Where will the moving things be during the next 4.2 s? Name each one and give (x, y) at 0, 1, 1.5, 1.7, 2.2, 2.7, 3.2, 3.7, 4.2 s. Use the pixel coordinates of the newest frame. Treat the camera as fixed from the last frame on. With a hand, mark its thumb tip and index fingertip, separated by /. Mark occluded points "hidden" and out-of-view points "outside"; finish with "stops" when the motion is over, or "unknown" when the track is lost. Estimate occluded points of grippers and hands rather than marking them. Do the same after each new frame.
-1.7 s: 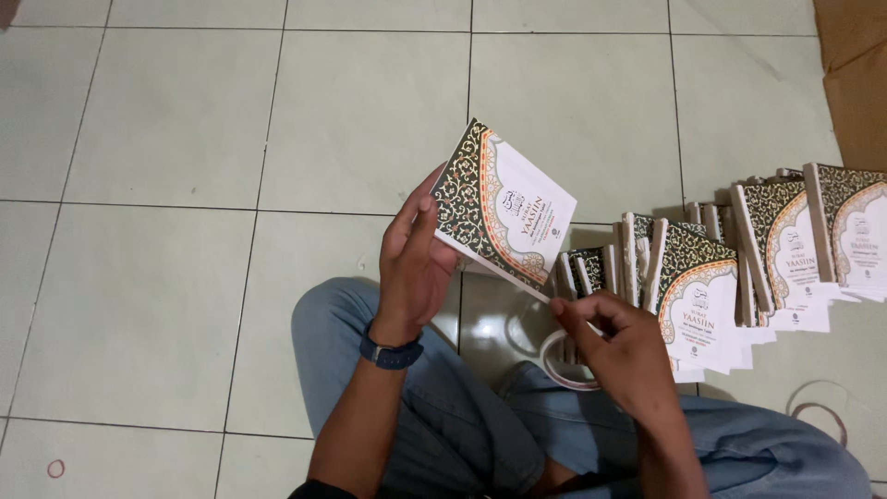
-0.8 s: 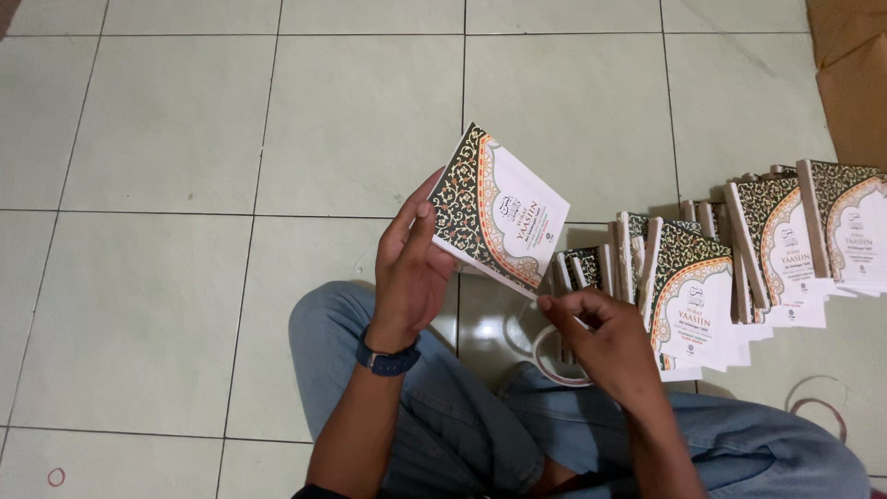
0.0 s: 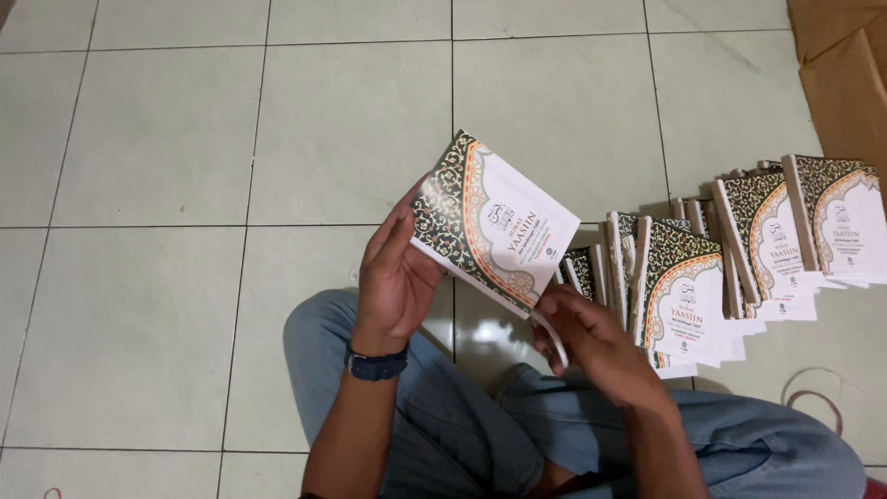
Yaasiin booklet with green and white cover: (492, 225) (531, 223) (520, 208) (511, 211) (495, 215) (599, 268) (687, 288) stops
thin roll of white tape: (552, 340) (563, 320) (590, 309) (598, 310) (592, 308) (537, 327) (497, 340) (507, 353) (580, 384)
left hand: (404, 213)/(419, 181) (530, 262)/(535, 230) (558, 288)/(557, 267) (554, 300)/(543, 258) (551, 285)/(526, 230) (654, 381)/(638, 300) (508, 204)/(484, 190) (460, 228)/(439, 215) (472, 255)/(463, 236)
right hand: (549, 311)/(528, 311) (556, 306)/(545, 290) (559, 302)/(558, 291) (563, 303)/(564, 292) (563, 298)/(562, 289) (563, 316)/(522, 300) (483, 342)/(478, 334) (494, 349)/(484, 345) (550, 382)/(539, 359)

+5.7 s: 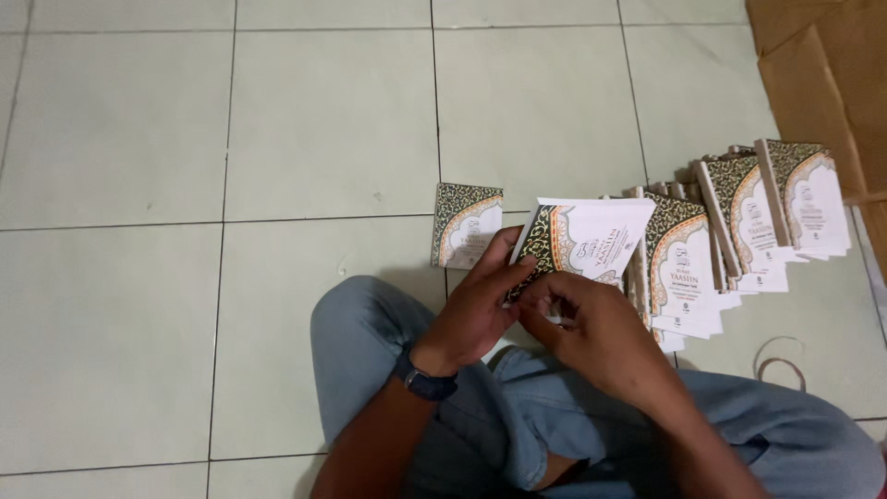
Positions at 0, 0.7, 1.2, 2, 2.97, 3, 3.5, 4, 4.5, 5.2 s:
Yaasiin booklet with green and white cover: (582, 247) (559, 236) (544, 235) (512, 232) (490, 223) (490, 223) (504, 244) (511, 245) (507, 242) (522, 246)
thin roll of white tape: hidden hidden (533, 331) (546, 339) (558, 414) (558, 410) (556, 388) (554, 385) (539, 370) (545, 367)
left hand: (535, 259)/(543, 225) (513, 254)/(522, 226) (516, 281)/(514, 222) (475, 266)/(462, 199) (437, 237)/(426, 194) (436, 237)/(424, 194) (439, 240)/(430, 206) (442, 243)/(430, 206) (433, 235)/(420, 194) (446, 229)/(460, 198)
right hand: (527, 309)/(524, 309) (510, 305)/(519, 311) (518, 288)/(507, 309) (525, 301)/(504, 269) (556, 353)/(544, 371) (553, 350)/(541, 370) (540, 337)/(528, 357) (536, 334)/(526, 354) (531, 332)/(529, 338) (538, 337)/(536, 342)

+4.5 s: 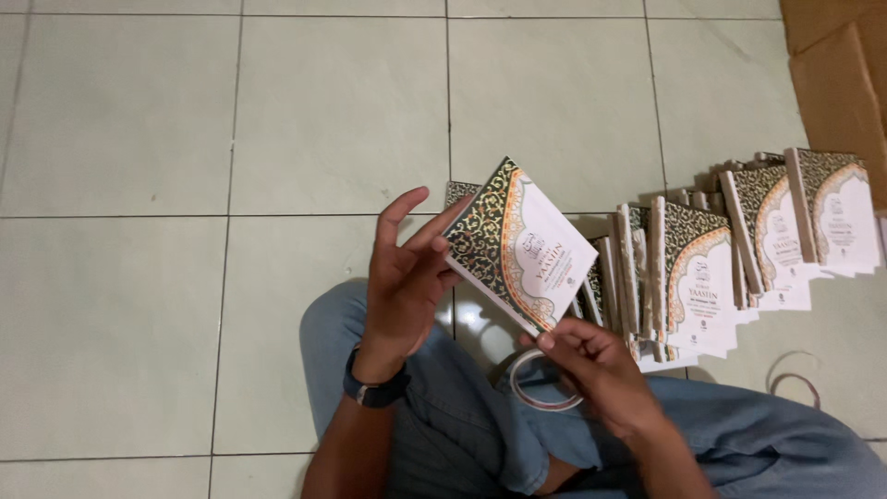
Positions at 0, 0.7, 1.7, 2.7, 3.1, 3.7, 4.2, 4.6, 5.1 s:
Yaasiin booklet with green and white cover: (518, 247) (531, 250) (531, 244) (670, 254) (699, 270) stops
Yaasiin booklet with green and white cover: (460, 195) (460, 195) (460, 195) (460, 195) (460, 195) (497, 229) (518, 224) (531, 236) (564, 239)
thin roll of white tape: (547, 380) (553, 376) (598, 360) (556, 374) (541, 378) (549, 367) (560, 354) hidden hidden
left hand: (440, 244)/(428, 197) (454, 235)/(470, 200) (580, 324)/(550, 267) (717, 359)/(684, 281) (540, 203)/(496, 182) (489, 201)/(478, 198) (493, 239)/(472, 221) (486, 261)/(477, 262) (506, 276)/(500, 283)
right hand: (540, 339)/(538, 346) (548, 345)/(545, 349) (583, 332)/(581, 322) (537, 370)/(535, 346) (525, 368)/(516, 369) (536, 359)/(522, 345) (548, 352)/(549, 342) (518, 315)/(514, 325) (506, 303)/(500, 304)

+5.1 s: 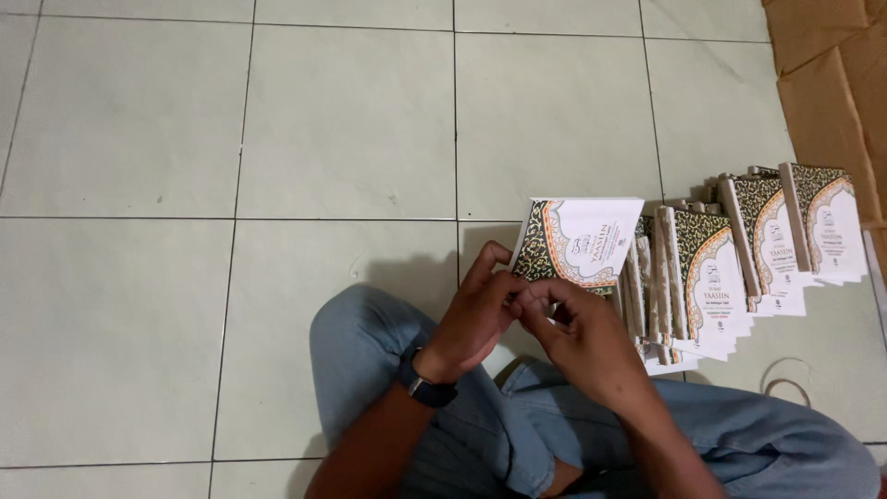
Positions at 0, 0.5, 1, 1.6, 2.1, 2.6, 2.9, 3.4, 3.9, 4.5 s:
Yaasiin booklet with green and white cover: (578, 245) (573, 248) (579, 251) (583, 251) (540, 221) (525, 216) (532, 230) (540, 232) (534, 231) (531, 234)
thin roll of white tape: hidden hidden (543, 322) (539, 337) (543, 345) (543, 365) (565, 363) (560, 357) (561, 351) (553, 360)
left hand: (520, 281)/(516, 287) (524, 281)/(521, 272) (524, 288)/(518, 282) (525, 281)/(542, 266) (500, 261)/(512, 223) (467, 247)/(477, 213) (467, 247)/(479, 218) (466, 245)/(480, 213) (465, 246)/(478, 214) (448, 234)/(451, 198)
right hand: (522, 307)/(516, 308) (520, 302)/(516, 305) (521, 310)/(525, 306) (530, 296)/(522, 303) (535, 306)/(521, 274) (532, 321)/(522, 323) (549, 323)/(547, 330) (540, 312)/(545, 325) (539, 311)/(544, 325) (545, 330)/(533, 337)

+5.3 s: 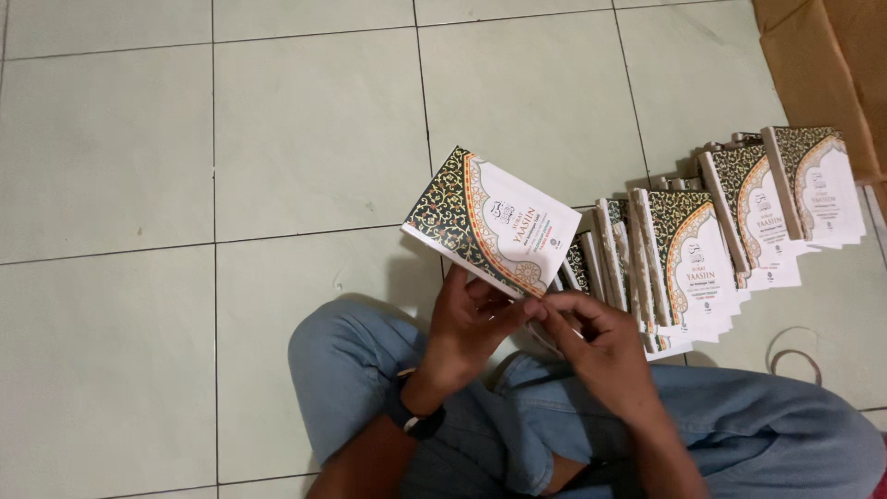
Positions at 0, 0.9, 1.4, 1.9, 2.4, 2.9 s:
Yaasiin booklet with green and white cover: (492, 225) (459, 216) (487, 216) (496, 225) (507, 225) (525, 405)
thin roll of white tape: (552, 337) (509, 325) (494, 321) (484, 331) (474, 343) hidden
left hand: (530, 305)/(503, 253) (485, 275)/(445, 237) (509, 285)/(472, 239) (516, 293)/(487, 254) (501, 296)/(486, 240) (523, 349)/(530, 355)
right hand: (536, 314)/(532, 315) (492, 347)/(479, 301) (474, 339)/(469, 335) (459, 345)/(455, 323) (471, 347)/(469, 328) (535, 361)/(550, 330)

